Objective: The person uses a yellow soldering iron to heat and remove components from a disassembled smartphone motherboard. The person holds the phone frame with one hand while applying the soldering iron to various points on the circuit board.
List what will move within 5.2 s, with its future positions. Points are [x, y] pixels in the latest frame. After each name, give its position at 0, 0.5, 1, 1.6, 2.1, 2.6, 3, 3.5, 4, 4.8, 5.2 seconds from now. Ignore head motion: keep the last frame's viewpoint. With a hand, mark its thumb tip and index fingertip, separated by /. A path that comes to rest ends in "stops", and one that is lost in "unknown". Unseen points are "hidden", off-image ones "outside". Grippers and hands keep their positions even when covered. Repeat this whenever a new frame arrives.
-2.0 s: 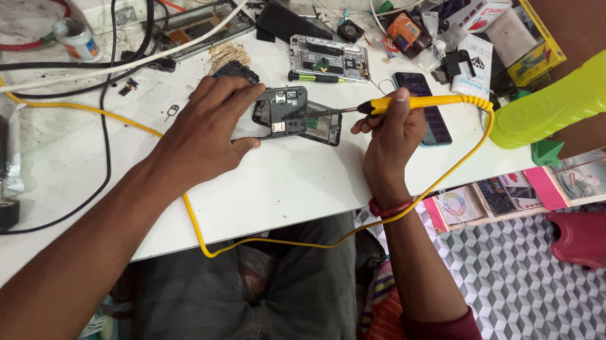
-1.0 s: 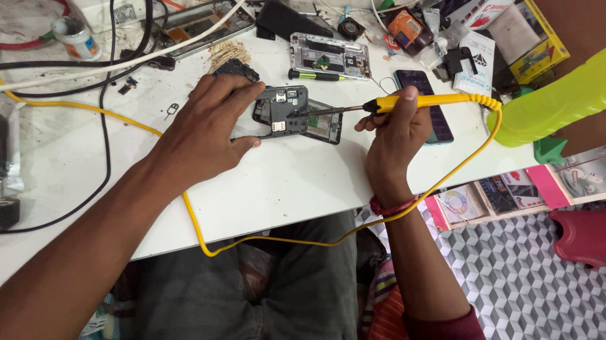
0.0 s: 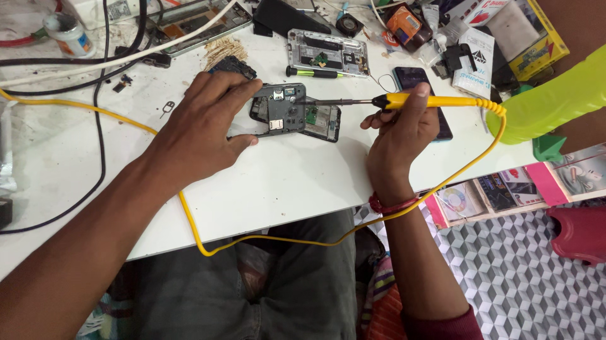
yellow soldering iron: [396, 100] [394, 105] [407, 101] [404, 100] [393, 96] [383, 102] [396, 103] [399, 108] [395, 110] [394, 114] [379, 118]
dark phone frame with motherboard: [266, 110] [265, 110] [267, 122] [248, 93] [254, 103] [265, 99] [267, 99] [266, 100] [265, 96] stops
left hand: [254, 143]/[259, 83] [251, 142]/[258, 84] [236, 127]/[252, 95] [248, 125]/[257, 80] [252, 143]/[236, 64] [238, 134]/[251, 66] [239, 136]/[257, 69] [235, 133]/[257, 73] [235, 131]/[256, 71] [231, 128]/[254, 75] [228, 128]/[259, 82]
right hand: [427, 89]/[400, 104] [425, 89]/[398, 103] [445, 91]/[408, 106] [440, 88]/[406, 107] [426, 87]/[393, 94] [416, 94]/[384, 94] [434, 98]/[403, 95] [434, 108]/[406, 100] [425, 113]/[406, 102] [424, 110]/[401, 108] [366, 103]/[369, 105]

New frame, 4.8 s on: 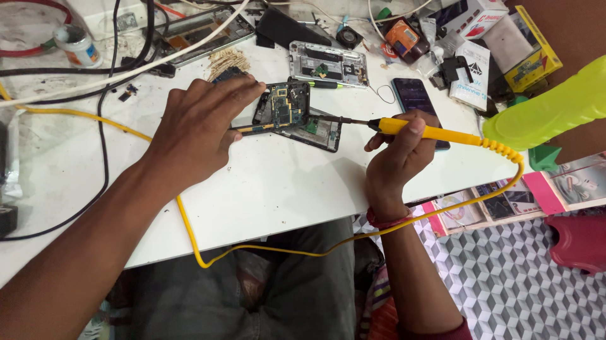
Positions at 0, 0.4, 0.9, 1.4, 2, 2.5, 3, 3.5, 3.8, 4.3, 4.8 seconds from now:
yellow soldering iron: [394, 127] [379, 131] [373, 76] [382, 79] [375, 93] [372, 93] [377, 96] [391, 98] [393, 97] [401, 95] [401, 91]
dark phone frame with motherboard: [268, 109] [267, 107] [271, 111] [273, 94] [268, 101] [266, 109] [271, 103] [270, 104] [268, 102] [268, 107] [265, 112]
left hand: [234, 138]/[259, 88] [232, 138]/[263, 94] [219, 135]/[264, 96] [218, 122]/[264, 75] [238, 118]/[227, 61] [239, 121]/[222, 92] [247, 120]/[236, 69] [243, 122]/[230, 71] [241, 119]/[230, 66] [236, 122]/[224, 71] [235, 125]/[229, 79]
right hand: [423, 123]/[401, 120] [367, 116]/[370, 118] [379, 57]/[372, 76] [403, 62]/[376, 80] [395, 77]/[367, 93] [393, 77]/[366, 91] [405, 84]/[376, 92] [427, 91]/[396, 92] [429, 94]/[400, 92] [440, 95]/[408, 90] [443, 90]/[410, 85]

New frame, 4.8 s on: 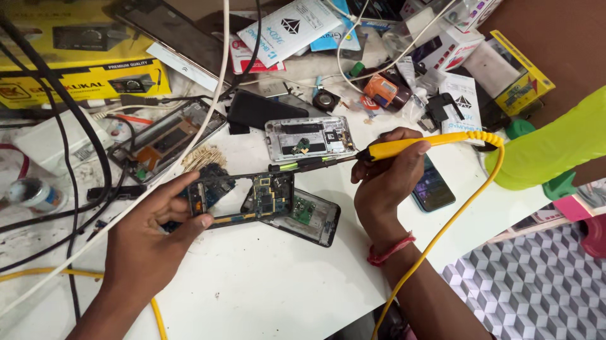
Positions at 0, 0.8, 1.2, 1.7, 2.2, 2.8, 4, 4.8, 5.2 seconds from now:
yellow soldering iron: [384, 149] [373, 151] [376, 152] [363, 162] [355, 165] [367, 155] [373, 150] stops
right hand: [430, 147]/[393, 138] [415, 149]/[383, 141] [417, 144]/[386, 143] [394, 161]/[372, 151] [386, 160]/[361, 158] [407, 141]/[370, 150] [413, 134]/[377, 145] [417, 134]/[381, 141] [412, 137]/[376, 142]

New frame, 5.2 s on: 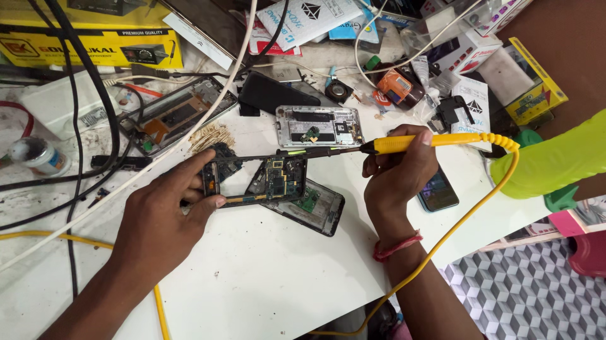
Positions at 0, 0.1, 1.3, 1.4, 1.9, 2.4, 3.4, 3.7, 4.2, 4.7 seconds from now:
yellow soldering iron: [388, 144] [387, 143] [385, 138] [385, 138] [385, 136] [384, 134] [384, 132] [383, 131] [384, 130] [399, 140]
right hand: [433, 135]/[394, 138] [432, 132]/[393, 138] [424, 123]/[389, 134] [424, 122]/[388, 134] [420, 121]/[387, 133] [418, 118]/[386, 130] [415, 118]/[384, 128] [414, 117]/[383, 128] [413, 117]/[383, 127] [437, 128]/[403, 133]

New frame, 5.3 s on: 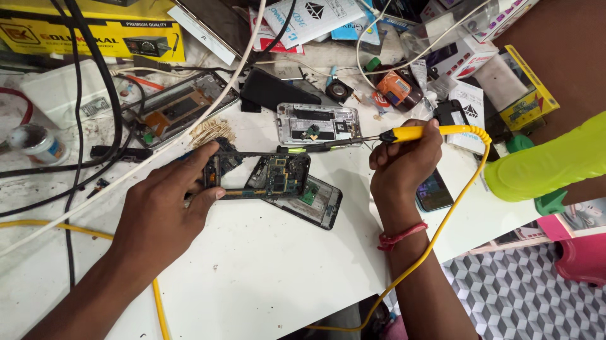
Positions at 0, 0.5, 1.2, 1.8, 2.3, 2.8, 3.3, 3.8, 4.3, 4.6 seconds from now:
yellow soldering iron: [406, 133] [402, 134] [402, 139] [412, 136] [395, 135] [393, 139] [372, 128] [372, 129] [363, 130] [365, 130]
dark phone frame with motherboard: [257, 176] [256, 175] [252, 171] [250, 171] [257, 175] [227, 165] stops
left hand: [221, 195]/[212, 142] [221, 195]/[212, 141] [219, 192]/[204, 139] [217, 193]/[204, 139] [217, 192]/[209, 164] [191, 174]/[170, 129] [195, 175]/[175, 130] [198, 174]/[177, 130] [200, 175]/[183, 136] [200, 178]/[181, 134]
right hand: [439, 123]/[409, 128] [433, 121]/[404, 130] [442, 124]/[409, 134] [451, 123]/[418, 131] [431, 121]/[402, 129] [408, 126]/[394, 134] [387, 108]/[372, 126] [387, 111]/[371, 126] [377, 110]/[360, 127] [380, 110]/[363, 126]

